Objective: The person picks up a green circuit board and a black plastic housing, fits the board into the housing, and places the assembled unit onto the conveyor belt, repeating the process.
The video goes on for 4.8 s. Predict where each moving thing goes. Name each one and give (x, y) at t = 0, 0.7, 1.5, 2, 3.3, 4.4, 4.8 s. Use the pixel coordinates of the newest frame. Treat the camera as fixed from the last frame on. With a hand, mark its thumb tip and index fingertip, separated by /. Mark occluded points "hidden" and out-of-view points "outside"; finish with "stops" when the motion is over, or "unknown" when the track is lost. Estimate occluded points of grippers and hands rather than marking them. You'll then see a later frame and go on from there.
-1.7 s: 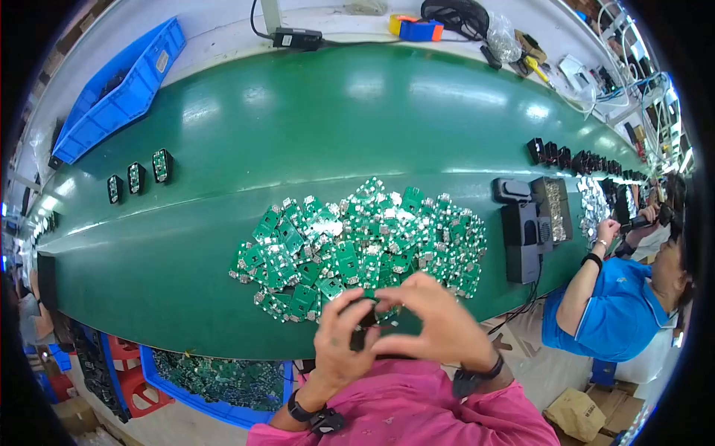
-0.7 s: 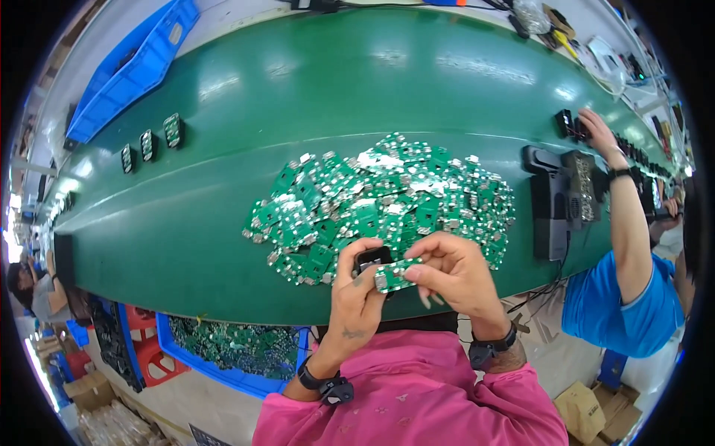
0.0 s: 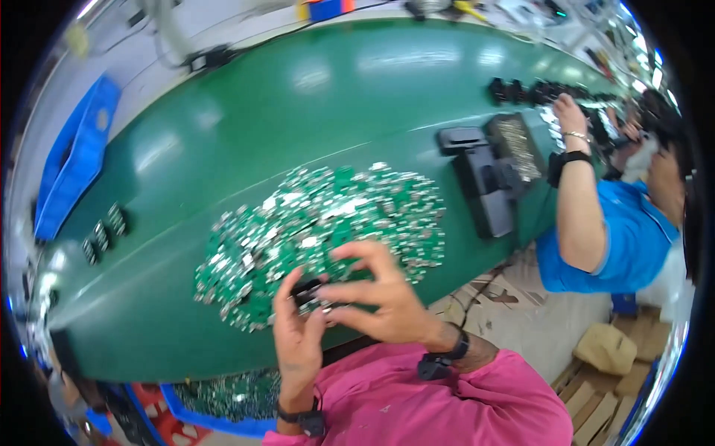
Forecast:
black plastic housing: (309, 292) (335, 287) (335, 282) (319, 287) (339, 280) (158, 202) (156, 192)
green circuit board: (316, 304) (346, 302) (347, 296) (330, 296) (342, 284) (157, 202) (155, 192)
left hand: (324, 309)/(299, 270) (342, 309)/(320, 271) (345, 306)/(338, 274) (331, 306)/(299, 264) (335, 299)/(323, 262) (153, 197)/(153, 186) (147, 188)/(146, 181)
right hand: (336, 315)/(327, 296) (365, 309)/(366, 307) (362, 306)/(362, 304) (342, 302)/(345, 286) (352, 287)/(366, 292) (378, 270)/(370, 242) (396, 264)/(389, 240)

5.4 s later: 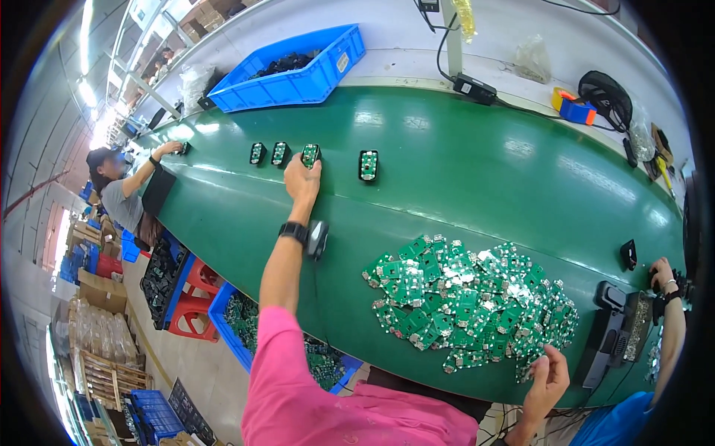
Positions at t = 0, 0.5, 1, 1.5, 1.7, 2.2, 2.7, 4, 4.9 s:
black housing with green circuit board: (311, 156) (472, 346) (487, 364) (483, 364) (476, 329) (441, 243) (401, 170) stops
black plastic housing: (629, 254) (629, 254) (629, 254) (629, 254) (629, 254) (629, 254) (629, 254) (629, 254) (489, 349)
left hand: (316, 160)/(300, 154) (468, 354)/(462, 318) (480, 362)/(491, 332) (475, 354)/(487, 334) (466, 306)/(478, 290) (431, 231)/(443, 220) (394, 154)/(392, 152) (352, 179)/(338, 147) (478, 365)/(492, 334)
right hand: (544, 359)/(545, 349) (483, 342)/(495, 310) (488, 364)/(506, 336) (480, 364)/(490, 340) (477, 351)/(505, 312) (475, 363)/(477, 345) (470, 370)/(473, 356) (571, 309)/(577, 307) (466, 368)/(490, 342)

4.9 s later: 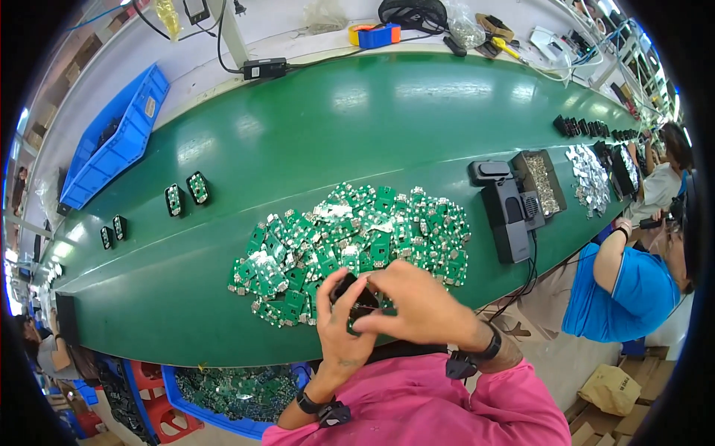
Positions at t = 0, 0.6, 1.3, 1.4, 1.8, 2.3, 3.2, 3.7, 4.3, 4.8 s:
black plastic housing: (354, 299) (336, 293) (338, 287) (341, 285) (349, 282) (372, 275) (382, 282) (384, 276) (382, 280) (385, 301)
green circuit board: hidden hidden (420, 230) (409, 257) (378, 287) (374, 287) (385, 299) (378, 298) (369, 289) (395, 301)
left hand: (377, 312)/(363, 279) (362, 302)/(356, 280) (366, 293)/(366, 287) (370, 293)/(368, 286) (373, 297)/(371, 274) (384, 296)/(369, 257) (382, 311)/(383, 269) (378, 305)/(382, 269) (368, 305)/(348, 267) (385, 311)/(382, 272)
right hand: (363, 324)/(369, 287) (403, 232)/(409, 211) (422, 223)/(427, 217) (422, 243)/(424, 236) (389, 279)/(395, 276) (391, 286)/(382, 277) (403, 305)/(408, 303) (391, 304)/(398, 301) (386, 295)/(384, 290) (401, 292)/(404, 300)

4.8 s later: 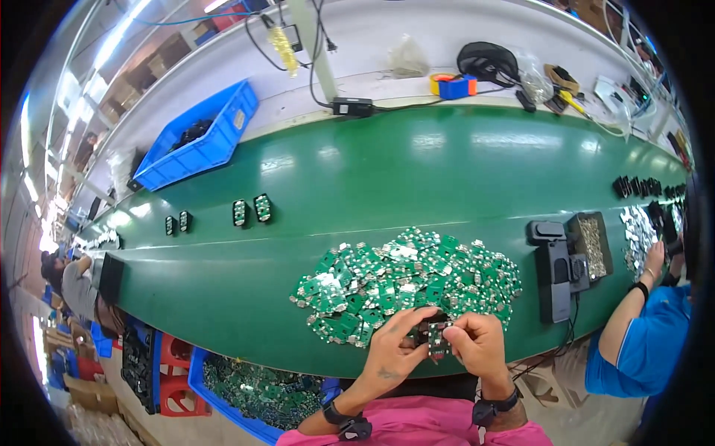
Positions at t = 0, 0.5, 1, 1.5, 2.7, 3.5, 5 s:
black plastic housing: (430, 333) (431, 312) (428, 315) (413, 308) (326, 252) (287, 204) (274, 207)
green circuit board: (439, 338) (437, 323) (428, 312) (413, 306) hidden (287, 202) (273, 207)
left hand: (428, 346)/(434, 310) (420, 328)/(423, 290) (422, 320)/(424, 299) (407, 303)/(410, 287) (321, 260)/(316, 248) (280, 197)/(283, 194) (271, 202)/(262, 191)
right hand: (446, 331)/(447, 339) (442, 326)/(448, 335) (434, 318)/(436, 309) (424, 306)/(416, 281) (413, 364)/(416, 362) (414, 358)/(416, 355) (401, 365)/(403, 356)

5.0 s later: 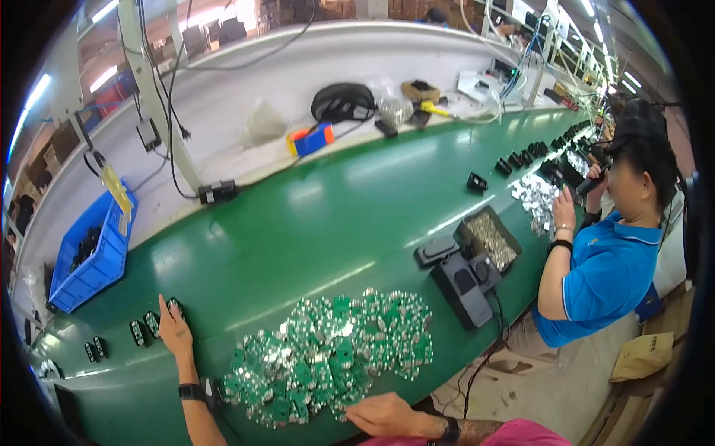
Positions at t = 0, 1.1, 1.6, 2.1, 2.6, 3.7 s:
black plastic housing: (175, 309) (196, 269) stops
green circuit board: (174, 309) (195, 268) stops
left hand: (171, 305)/(160, 295) (255, 406)/(211, 389) (247, 417)/(214, 397) (241, 412)/(211, 395) stops
right hand: (351, 419)/(348, 412) (397, 365)/(431, 318) (393, 368)/(424, 323) (391, 368)/(427, 322) unknown

